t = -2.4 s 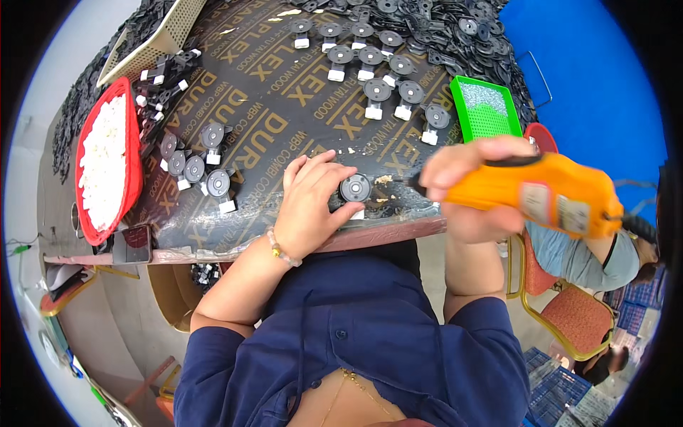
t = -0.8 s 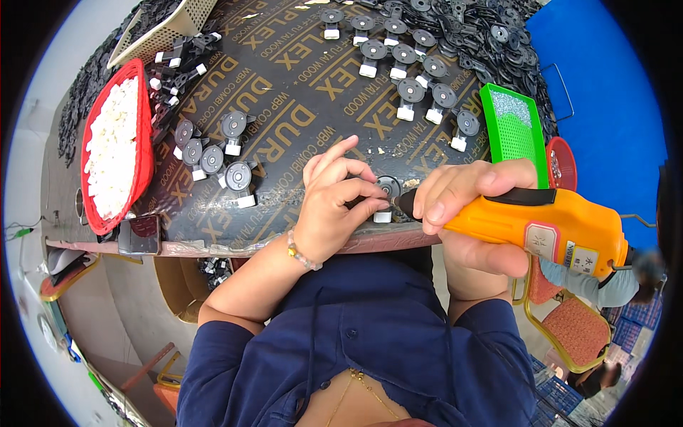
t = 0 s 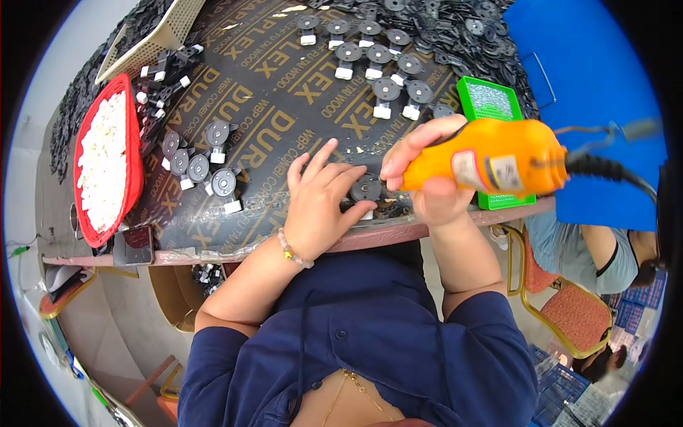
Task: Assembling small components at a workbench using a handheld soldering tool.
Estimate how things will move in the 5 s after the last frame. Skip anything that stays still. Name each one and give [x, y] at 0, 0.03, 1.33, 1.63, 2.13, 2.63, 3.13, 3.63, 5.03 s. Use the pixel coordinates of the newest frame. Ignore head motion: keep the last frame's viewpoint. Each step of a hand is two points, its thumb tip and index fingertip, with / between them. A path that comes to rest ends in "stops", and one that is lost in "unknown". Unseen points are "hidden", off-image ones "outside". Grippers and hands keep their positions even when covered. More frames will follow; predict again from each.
orange electric screwdriver: [486, 160] [493, 158] [515, 196] [472, 163] [474, 152] [567, 190] [567, 197] [516, 211] [541, 188]
black disc part with white tab: [366, 189] [366, 188] [366, 188] [364, 192] [367, 191] [365, 187] [366, 187] [367, 189] [248, 189]
left hand: [369, 207]/[364, 172] [369, 207]/[365, 172] [364, 205]/[360, 172] [368, 207]/[364, 172] [369, 207]/[365, 173] [367, 202]/[360, 168] [366, 205]/[360, 166] [365, 205]/[369, 185] [256, 191]/[240, 161]
right hand: [447, 188]/[418, 134] [459, 182]/[424, 130] [495, 239]/[451, 144] [436, 199]/[402, 129] [437, 182]/[407, 129] [561, 190]/[551, 163] [564, 199]/[552, 168] [514, 261]/[467, 157] [550, 228]/[519, 145]

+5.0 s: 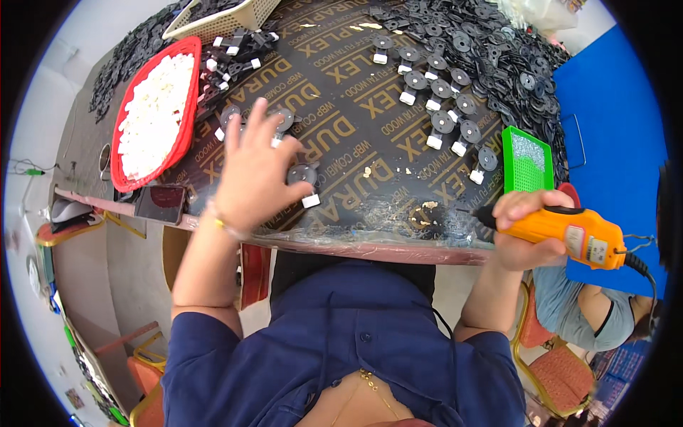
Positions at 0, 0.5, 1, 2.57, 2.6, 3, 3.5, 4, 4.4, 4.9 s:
orange electric screwdriver: [560, 231] [577, 247] [585, 237] [517, 187] [524, 187] [592, 226] [593, 238] [536, 214] [522, 201] [505, 194]
black disc part with white tab: [382, 43] [379, 46] [388, 187] [402, 200] [403, 201] [403, 202] stops
left hand: [304, 184]/[296, 151] [380, 55]/[377, 45] [371, 201]/[395, 171] [398, 216]/[404, 185] [398, 216]/[404, 185] [398, 219]/[405, 188] [396, 218]/[404, 187] [399, 213]/[406, 193] [404, 213]/[406, 188] [401, 220]/[405, 190]
right hand: [563, 266]/[549, 191] [573, 267]/[568, 206] [579, 227]/[575, 210] [492, 205]/[469, 154] [505, 204]/[477, 152] [587, 212]/[584, 205] [591, 224]/[590, 213] [524, 251]/[490, 168] [511, 228]/[479, 160] [448, 211]/[445, 164]

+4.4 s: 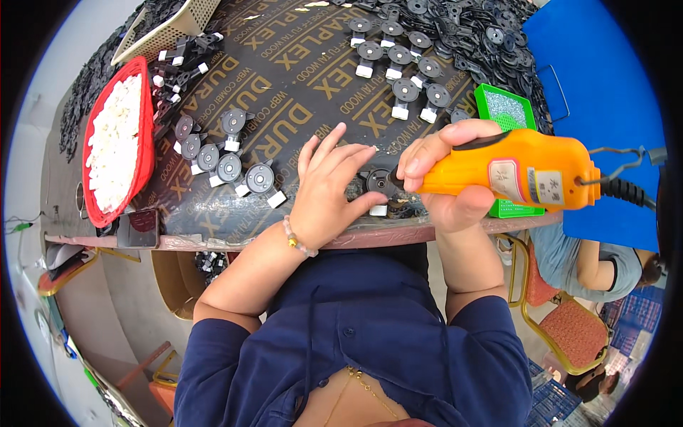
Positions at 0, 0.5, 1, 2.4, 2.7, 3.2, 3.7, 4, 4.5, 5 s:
orange electric screwdriver: [504, 171] [481, 164] [598, 196] [596, 223] [539, 204] [503, 195] [504, 199] [499, 204] [496, 171] [587, 195]
black disc part with white tab: [380, 183] [378, 187] hidden [383, 187] [382, 189] [383, 189] [383, 189] [383, 191] [379, 189] [252, 175]
left hand: [378, 195]/[376, 168] [377, 202]/[376, 170] [459, 223]/[482, 180] [380, 214]/[381, 166] [375, 206]/[381, 172] [378, 209]/[382, 173] [380, 208]/[388, 179] [379, 209]/[387, 180] [379, 206]/[385, 172] [315, 109]/[314, 74]
right hand: [493, 205]/[447, 128] [412, 195]/[408, 138] [588, 183]/[583, 168] [599, 237]/[589, 182] [534, 248]/[493, 149] [479, 238]/[439, 155] [484, 241]/[443, 157] [468, 242]/[438, 164] [478, 201]/[440, 145] [590, 202]/[577, 160]

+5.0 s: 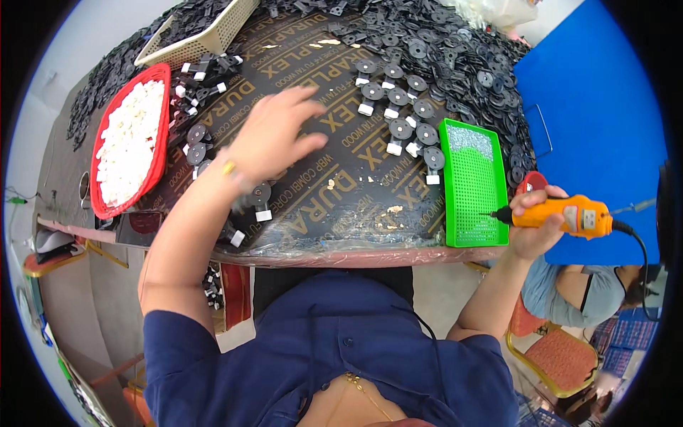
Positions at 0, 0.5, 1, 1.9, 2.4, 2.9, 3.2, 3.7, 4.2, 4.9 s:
orange electric screwdriver: [560, 216] [556, 199] [556, 207] [494, 191] [482, 198] [555, 206] [554, 212] [520, 228] [479, 227] [552, 214]
black disc part with white tab: [372, 91] [345, 118] [373, 215] [388, 214] stops
left hand: [319, 140]/[321, 109] [343, 128]/[345, 115] [365, 230]/[380, 208] [384, 231]/[390, 198] stops
right hand: [562, 221]/[551, 186] [546, 190]/[542, 179] [548, 197]/[544, 186] [482, 213]/[452, 161] [448, 215]/[436, 173] [547, 197]/[543, 183] [547, 204]/[543, 190] [516, 264]/[490, 188] [436, 251]/[426, 198] [543, 208]/[537, 190]

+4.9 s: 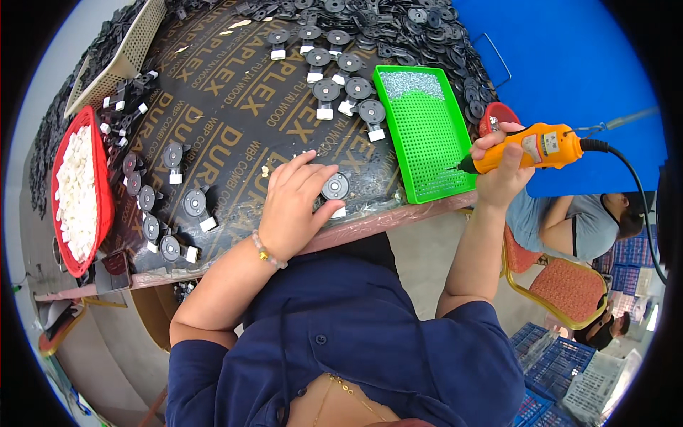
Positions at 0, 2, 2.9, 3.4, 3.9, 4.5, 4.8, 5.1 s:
orange electric screwdriver: [526, 148] [417, 132] [470, 149] [489, 126] [476, 135] [468, 123] [489, 118] [475, 138]
black disc part with white tab: [171, 248] [171, 248] [181, 219] [146, 318] hidden hidden hidden hidden
black disc part with white tab: [334, 186] [338, 188] [178, 236] [140, 322] hidden hidden hidden hidden
black disc part with white tab: [152, 227] [152, 227] [154, 226] [135, 328] hidden hidden hidden hidden
black disc part with white tab: [146, 197] [146, 197] [146, 197] [146, 197] [146, 197] [127, 304] hidden hidden
black disc part with white tab: [133, 183] [133, 183] [133, 183] [133, 183] [126, 234] [127, 293] hidden hidden
black disc part with white tab: [130, 163] [130, 163] [130, 163] [130, 163] [118, 219] [115, 287] hidden hidden
left hand: [338, 205]/[335, 170] [343, 201]/[335, 170] [198, 227]/[173, 215] [148, 324]/[143, 310] [167, 185]/[134, 142] [144, 292]/[124, 283] [155, 318]/[118, 280] [224, 194]/[197, 142]
right hand: [514, 144]/[503, 124] [399, 159]/[365, 116] [479, 161]/[443, 102] [499, 127]/[467, 92] [482, 145]/[449, 92] [472, 124]/[436, 86] [496, 118]/[462, 82] [478, 146]/[445, 99]

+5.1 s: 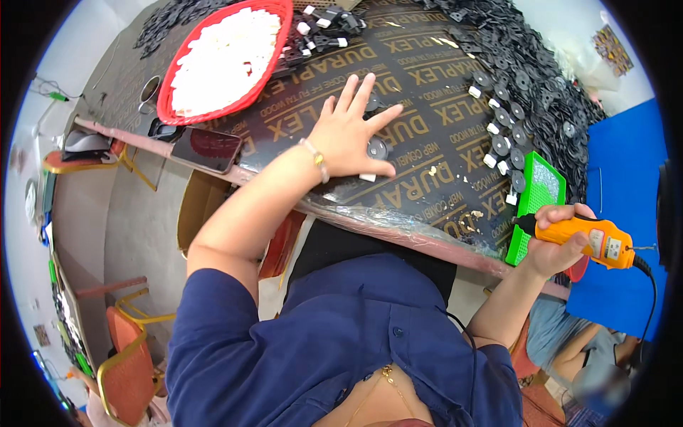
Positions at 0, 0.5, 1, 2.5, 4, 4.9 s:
orange electric screwdriver: [584, 237] [591, 234] [589, 248] [594, 268] [561, 210] [595, 267]
black disc part with white tab: [375, 149] [199, 203] hidden hidden hidden hidden
black disc part with white tab: [370, 104] [193, 204] hidden hidden hidden hidden
black disc part with white tab: [502, 93] [502, 93] [502, 93] [448, 196] [461, 203] [460, 202]
left hand: [384, 162]/[396, 107] [215, 215]/[214, 200] [435, 146]/[443, 126] [429, 203]/[460, 191] [453, 220]/[462, 190] [446, 217]/[461, 189]
right hand: [585, 241]/[579, 205] [599, 237]/[592, 209] [591, 251]/[586, 218] [592, 256]/[590, 246] [541, 213]/[525, 179] [594, 254]/[592, 247]

